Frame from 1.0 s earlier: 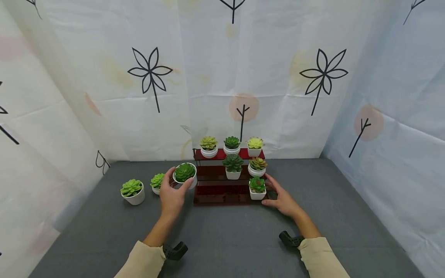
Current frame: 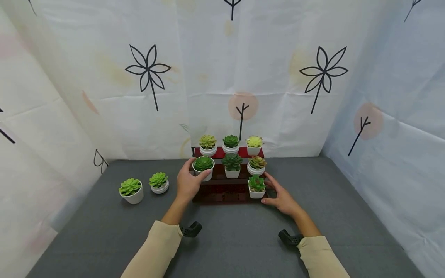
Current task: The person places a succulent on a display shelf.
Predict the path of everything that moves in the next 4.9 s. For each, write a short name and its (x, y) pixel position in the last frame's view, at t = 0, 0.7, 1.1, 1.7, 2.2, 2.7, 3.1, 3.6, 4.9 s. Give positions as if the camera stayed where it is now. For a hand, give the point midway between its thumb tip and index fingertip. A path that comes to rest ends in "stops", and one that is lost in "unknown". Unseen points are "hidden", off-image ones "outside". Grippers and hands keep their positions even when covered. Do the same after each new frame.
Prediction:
left hand: (201, 164) (206, 163) (206, 163) (202, 164) (194, 168) (181, 178) (173, 184) (155, 191) (154, 186)

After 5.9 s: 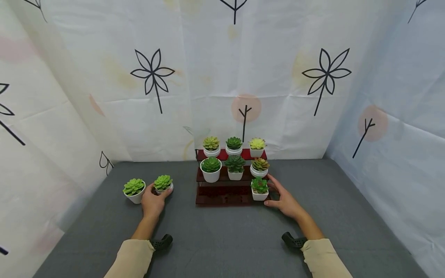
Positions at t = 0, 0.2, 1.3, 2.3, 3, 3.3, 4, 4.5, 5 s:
light green succulent in ribbed white pot: (163, 185) (164, 186) (176, 192) (193, 194) (206, 194) (213, 194) (225, 193) (230, 193) (233, 191)
left hand: (161, 188) (161, 189) (174, 194) (191, 195) (204, 196) (210, 196) (224, 196) (228, 195) (230, 194)

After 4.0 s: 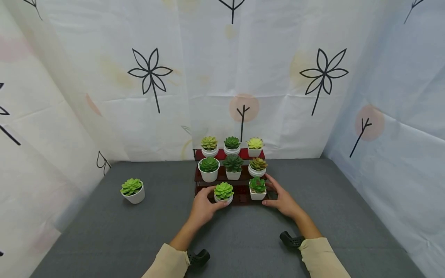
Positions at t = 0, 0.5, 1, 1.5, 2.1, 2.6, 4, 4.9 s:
light green succulent in ribbed white pot: (223, 193) (228, 192) (231, 190) stops
left hand: (222, 195) (226, 194) (229, 193) (229, 193) (229, 193) (225, 194) (182, 188) (153, 191)

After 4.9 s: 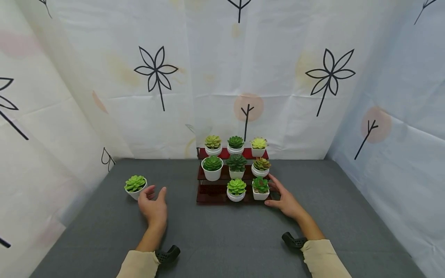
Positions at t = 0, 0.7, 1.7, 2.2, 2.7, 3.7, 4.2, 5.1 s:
light green succulent in tapered white pot: (136, 187) (136, 187) (137, 186) (138, 186) (141, 187) (163, 189) (173, 190) (189, 190)
left hand: (156, 188) (137, 192) (131, 188) (133, 187) (137, 187) (159, 189) (170, 191) (186, 191)

